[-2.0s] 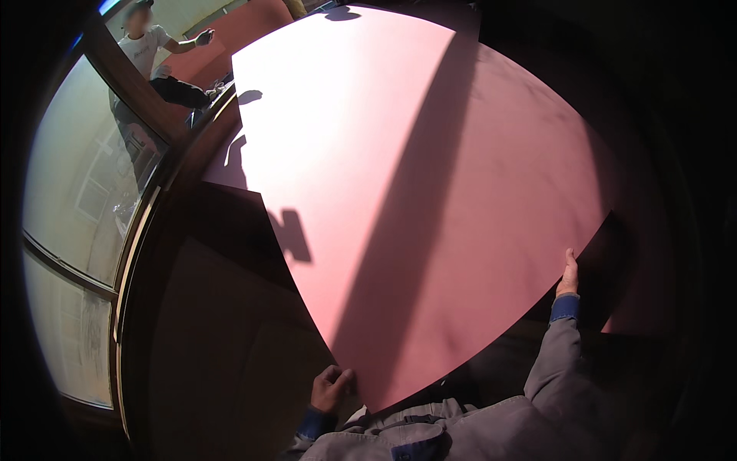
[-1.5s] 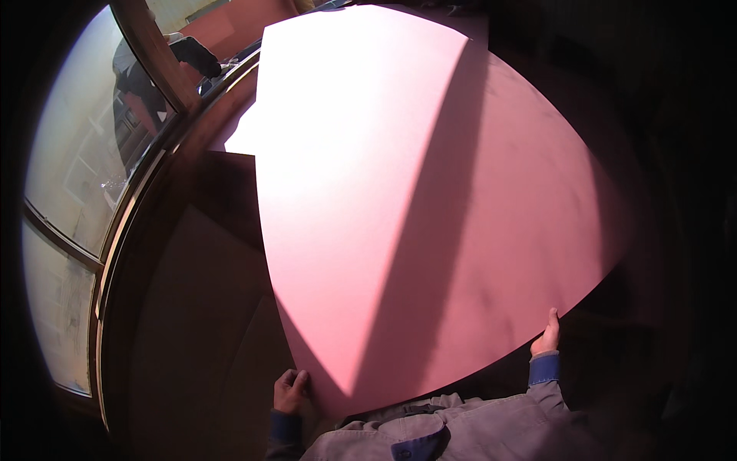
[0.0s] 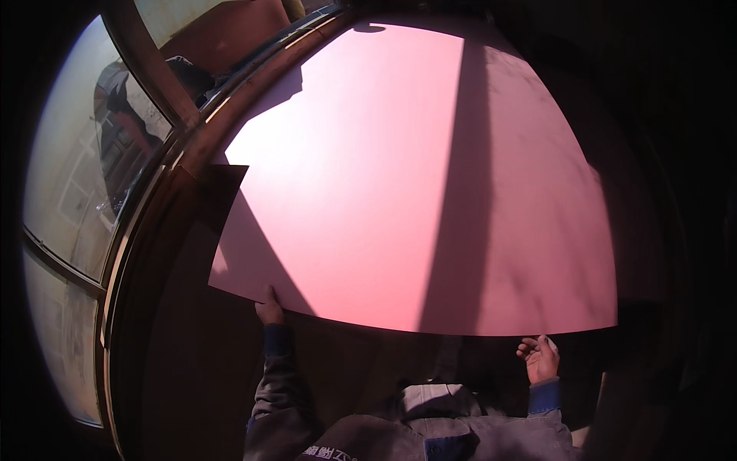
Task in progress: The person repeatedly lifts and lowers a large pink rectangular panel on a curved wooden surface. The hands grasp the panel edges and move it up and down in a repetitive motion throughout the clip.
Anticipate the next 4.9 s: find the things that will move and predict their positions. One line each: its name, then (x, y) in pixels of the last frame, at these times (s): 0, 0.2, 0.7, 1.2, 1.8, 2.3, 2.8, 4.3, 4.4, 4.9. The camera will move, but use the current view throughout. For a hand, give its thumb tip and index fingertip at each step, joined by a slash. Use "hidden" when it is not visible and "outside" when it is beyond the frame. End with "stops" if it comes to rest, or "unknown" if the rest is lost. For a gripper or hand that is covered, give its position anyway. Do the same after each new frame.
large pink panel: (409, 161) (426, 140) (428, 135) (387, 139) (348, 132) (382, 147) (249, 66) stops
large pink panel: hidden hidden hidden hidden (275, 59) (275, 59) (332, 66) (344, 82) (346, 71) (347, 56)
left hand: (266, 285)/(267, 288) (292, 241)/(294, 250) (302, 224)/(300, 238) (278, 199)/(270, 217) (243, 175)/(242, 191) (229, 135)/(222, 147) (294, 130)/(292, 142) (336, 136)/(340, 143) (323, 131)/(326, 138) (300, 122)/(298, 132)
right hand: (539, 338)/(531, 340) (539, 298)/(531, 307) (629, 231)/(623, 236) (596, 223)/(591, 228) (528, 206)/(536, 208) (517, 206)/(527, 206) (488, 187)/(493, 192) (456, 126)/(451, 134) (437, 124)/(433, 130) (422, 94)/(417, 99)

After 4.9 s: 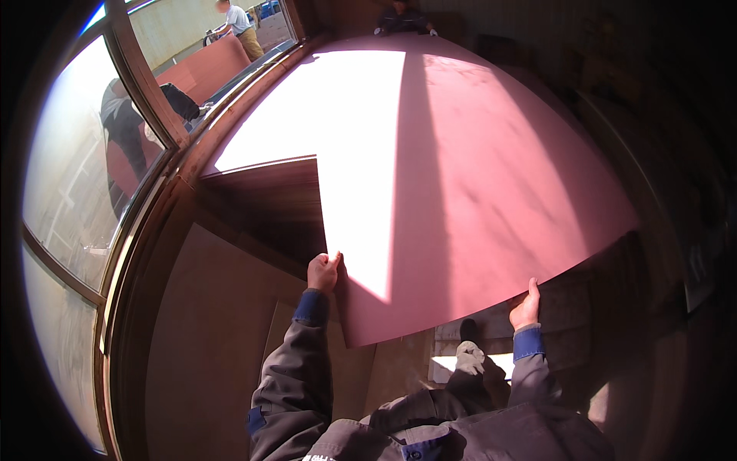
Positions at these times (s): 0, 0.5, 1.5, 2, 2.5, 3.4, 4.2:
large pink panel: (443, 167) (421, 128) (442, 136) (402, 142) (414, 128) (423, 171) (252, 179)
large pink panel: hidden hidden hidden hidden (288, 36) (288, 36) (393, 137)
left hand: (337, 252)/(332, 267) (315, 258)/(315, 266) (311, 215)/(306, 232) (299, 207)/(284, 225) (298, 208)/(296, 220) (301, 207)/(295, 219) (334, 252)/(338, 258)
right hand: (532, 278)/(522, 271) (450, 228)/(446, 228) (576, 203)/(570, 210) (547, 212)/(544, 214) (545, 196)/(542, 193) (549, 193)/(546, 192) (561, 184)/(549, 196)

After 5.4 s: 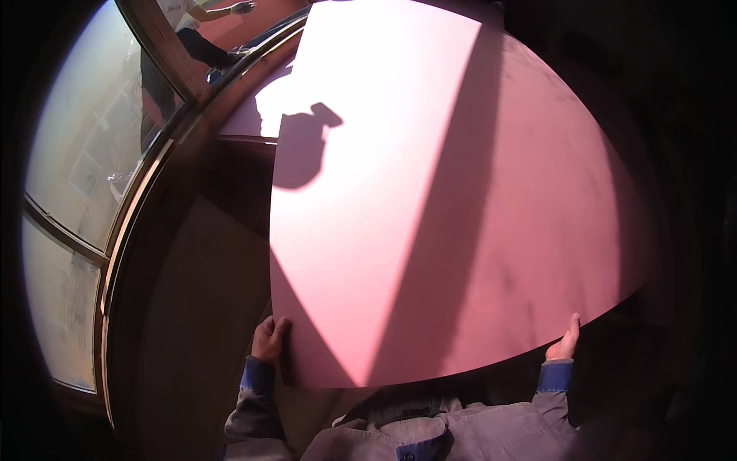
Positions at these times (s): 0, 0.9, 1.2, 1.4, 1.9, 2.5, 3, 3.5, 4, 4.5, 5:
large pink panel: (432, 184) (417, 159) (443, 125) (441, 118) (435, 138) (470, 180) (489, 189) (482, 191) (489, 216) (254, 157) (254, 157)
large pink panel: hidden hidden hidden hidden hidden hidden (567, 20) (567, 20) (567, 20) (512, 168) (564, 319)
left hand: (283, 321)/(287, 324) (314, 295)/(323, 297) (325, 219)/(337, 239) (320, 191)/(326, 213) (298, 177)/(295, 196) (298, 172)/(284, 181) (306, 203)/(297, 207) (307, 256)/(312, 260) (311, 118)/(292, 122) (365, 186)/(317, 180) (408, 322)/(391, 319)
right hand: (578, 314)/(566, 304) (502, 357)/(497, 342) (635, 272)/(632, 274) (620, 242)/(612, 244) (596, 269)/(590, 267) (552, 370)/(561, 364) (540, 370)/(538, 372) (541, 346)/(538, 343) (561, 366)/(558, 358) (570, 374)/(562, 370) (574, 375)/(565, 365)

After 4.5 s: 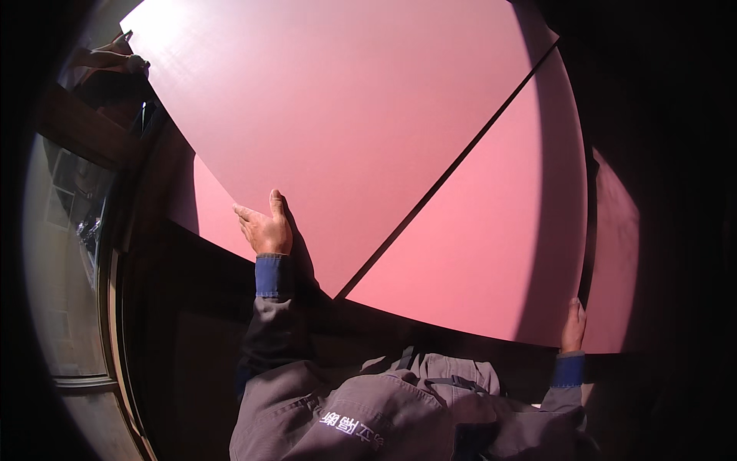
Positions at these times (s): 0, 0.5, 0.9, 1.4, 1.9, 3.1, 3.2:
large pink panel: (334, 104) (522, 279) (416, 218) (410, 296) outside (398, 256) (390, 264)
left hand: (275, 191)/(232, 206) (370, 313)/(356, 314) (413, 406)/(406, 391) (347, 441)/(347, 435) (215, 457)/(218, 454) (265, 311)/(278, 319) (264, 307)/(276, 312)
right hand: (577, 298)/(567, 295) (582, 297)/(568, 288) (611, 286)/(592, 273) (554, 389)/(549, 375) outside (596, 341)/(590, 330) (593, 341)/(588, 328)

